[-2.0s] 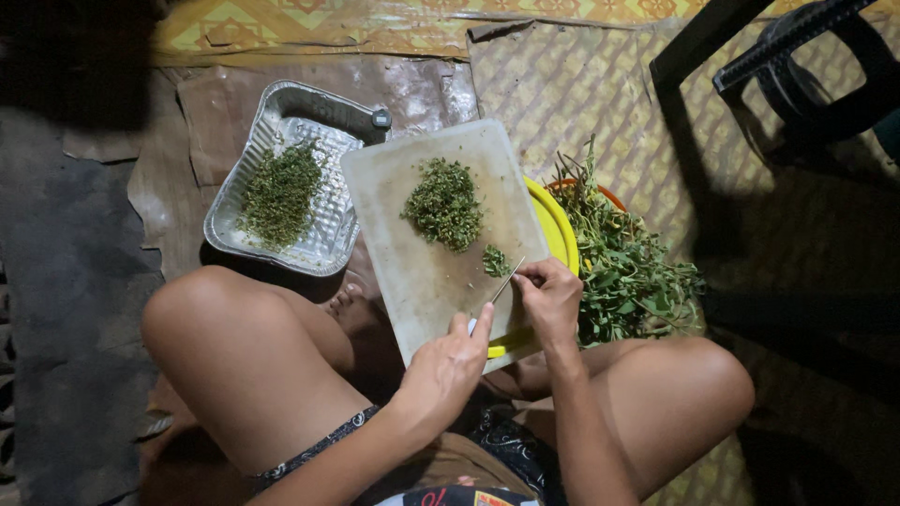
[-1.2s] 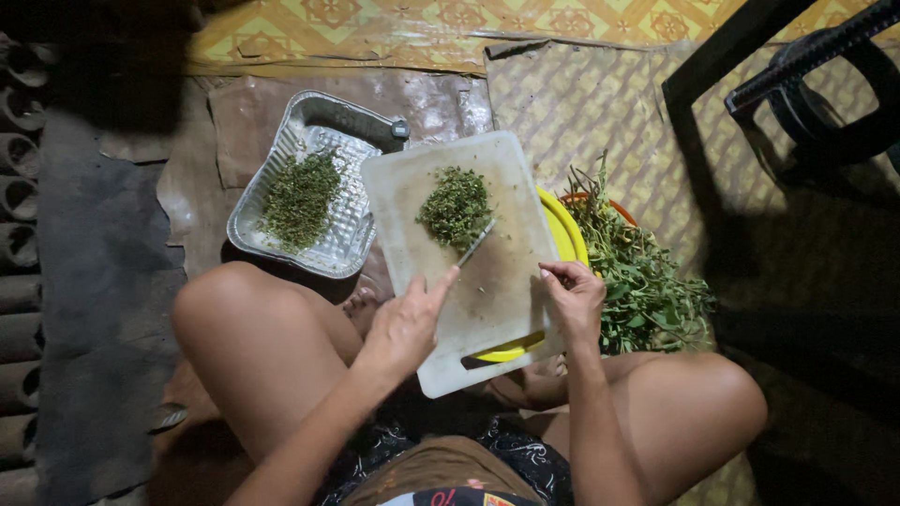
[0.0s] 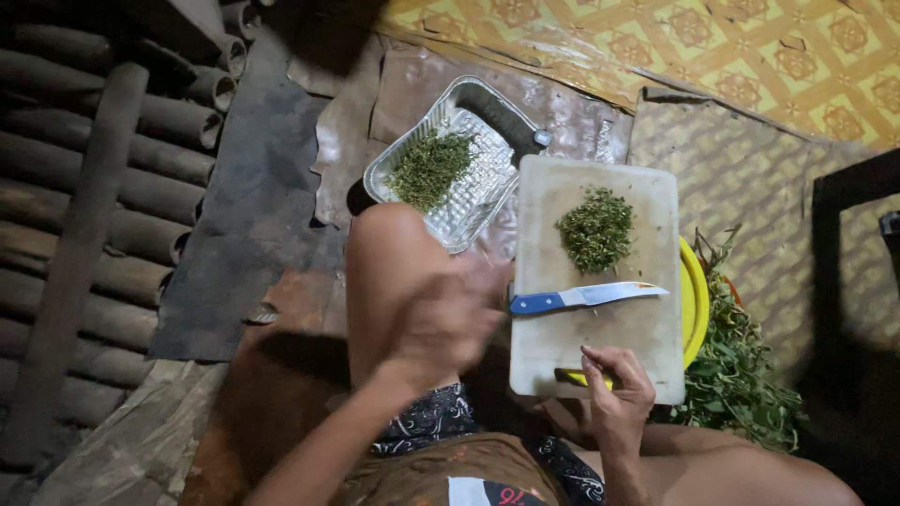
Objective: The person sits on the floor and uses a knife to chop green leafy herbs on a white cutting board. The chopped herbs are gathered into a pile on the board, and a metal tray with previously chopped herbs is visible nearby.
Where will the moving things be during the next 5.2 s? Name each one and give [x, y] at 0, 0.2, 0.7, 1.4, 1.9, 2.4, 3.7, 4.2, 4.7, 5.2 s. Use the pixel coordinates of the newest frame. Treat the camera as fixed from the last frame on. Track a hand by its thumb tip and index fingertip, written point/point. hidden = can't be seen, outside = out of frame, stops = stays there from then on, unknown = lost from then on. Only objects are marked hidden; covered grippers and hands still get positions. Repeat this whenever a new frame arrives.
left hand: [492, 310]/[497, 275] [389, 337]/[355, 286] [349, 348]/[351, 337] [547, 355]/[560, 339] [592, 362]/[612, 343] [595, 355]/[616, 344] [608, 336]/[625, 322] [606, 338]/[622, 324] [594, 344]/[617, 331] [560, 354]/[584, 344]
right hand: [586, 362]/[589, 352] [578, 357]/[579, 345] [647, 352]/[649, 344] [604, 466]/[613, 451] [618, 376]/[623, 367] [681, 343]/[691, 324] [671, 288]/[679, 292] [661, 295]/[665, 283] [716, 302]/[732, 301] [752, 332]/[753, 322]

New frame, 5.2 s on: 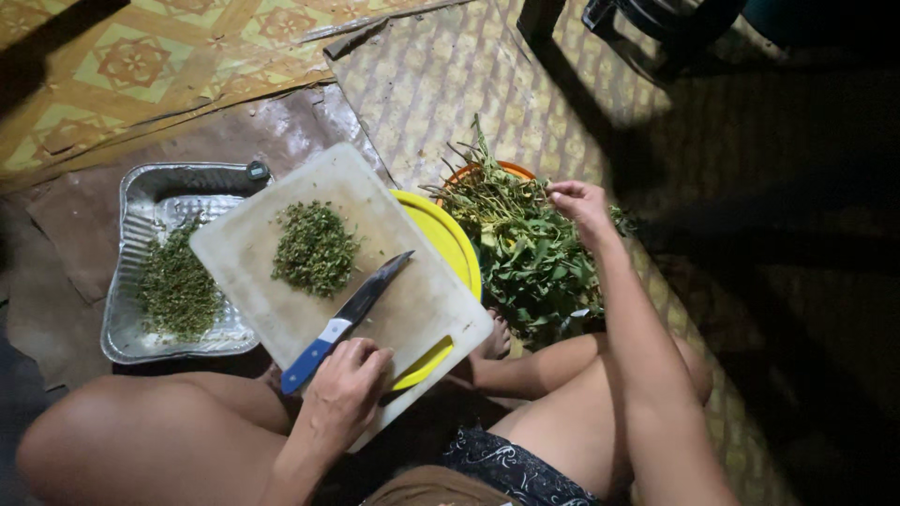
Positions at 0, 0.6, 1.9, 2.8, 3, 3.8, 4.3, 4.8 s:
blue-handled knife: [345, 318] [345, 318] [345, 318] [345, 318] [345, 318] [345, 318] [370, 293] [383, 285]
long leafy herb sprig: hidden hidden hidden [549, 177] [576, 168] [570, 163] [517, 227] [513, 228]
left hand: [379, 379]/[389, 355] [373, 390]/[383, 361] [388, 367]/[393, 340] [381, 364]/[383, 333] [360, 350]/[357, 320] [209, 417]/[147, 393] [365, 327]/[348, 309] [372, 310]/[365, 305]
right hand: [555, 196]/[550, 188] [516, 215]/[513, 211] [488, 212]/[484, 191] [556, 182]/[562, 171] [584, 171]/[586, 167] [576, 175]/[575, 158] [531, 236]/[522, 224] [527, 235]/[520, 223]

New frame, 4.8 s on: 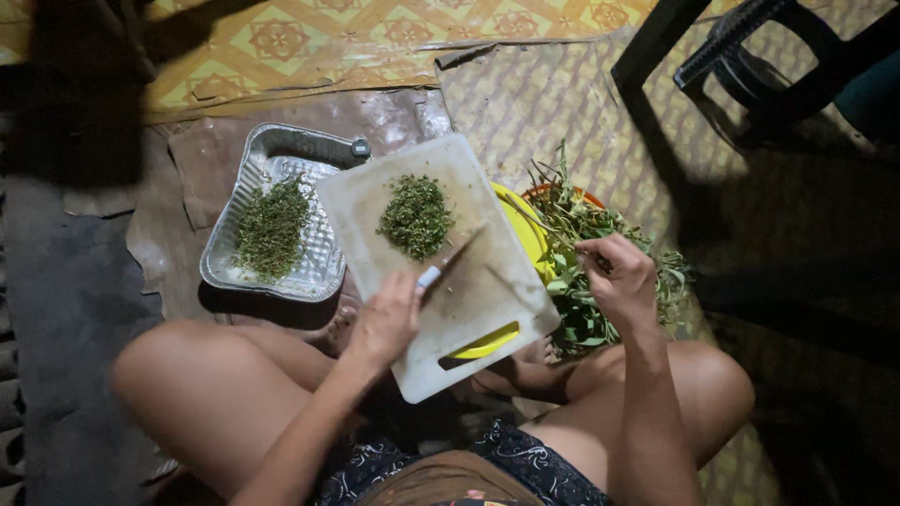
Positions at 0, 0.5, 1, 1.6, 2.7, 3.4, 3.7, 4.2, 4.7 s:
blue-handled knife: [435, 271] [397, 252] [388, 275] [412, 297] [416, 286] [420, 289] [427, 281] [421, 294] [424, 293]
long leafy herb sprig: [571, 246] [567, 246] [565, 249] [549, 257] [540, 280] stops
left hand: [419, 292]/[413, 286] [381, 276]/[381, 270] [370, 299]/[369, 288] [387, 311]/[388, 302] [406, 316]/[412, 276] [393, 336]/[418, 290] [401, 331]/[427, 282] [392, 344]/[418, 295] [396, 343]/[420, 294]
right hand: [583, 255]/[579, 243] [577, 253]/[573, 242] [574, 255]/[572, 244] [558, 262]/[557, 256] [479, 253]/[470, 245] stops

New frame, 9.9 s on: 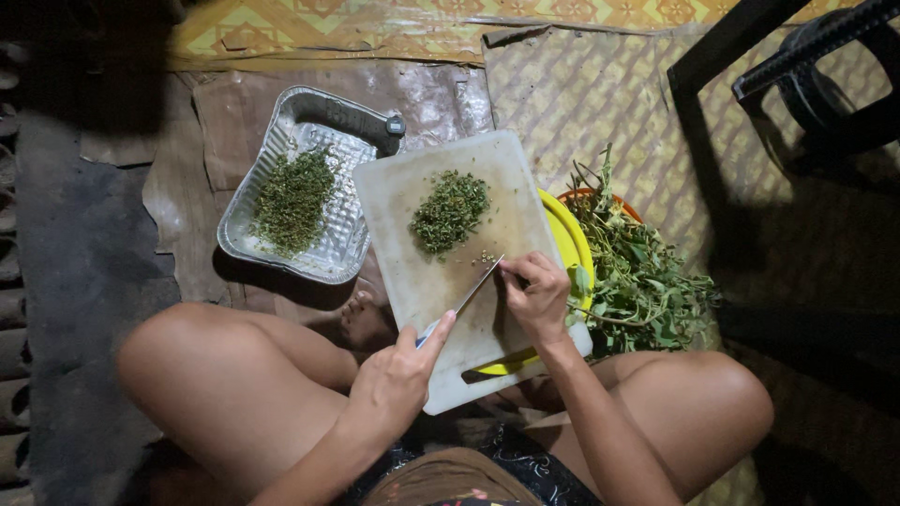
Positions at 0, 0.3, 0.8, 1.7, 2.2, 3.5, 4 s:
blue-handled knife: [454, 313] [463, 299] [456, 312] [464, 301] [458, 314] [459, 311] [466, 299]
left hand: [414, 363]/[448, 311] [425, 344]/[457, 296] [414, 362]/[447, 311] [425, 347]/[457, 298] [417, 365]/[450, 312] [419, 360]/[452, 307] [428, 347]/[459, 296]

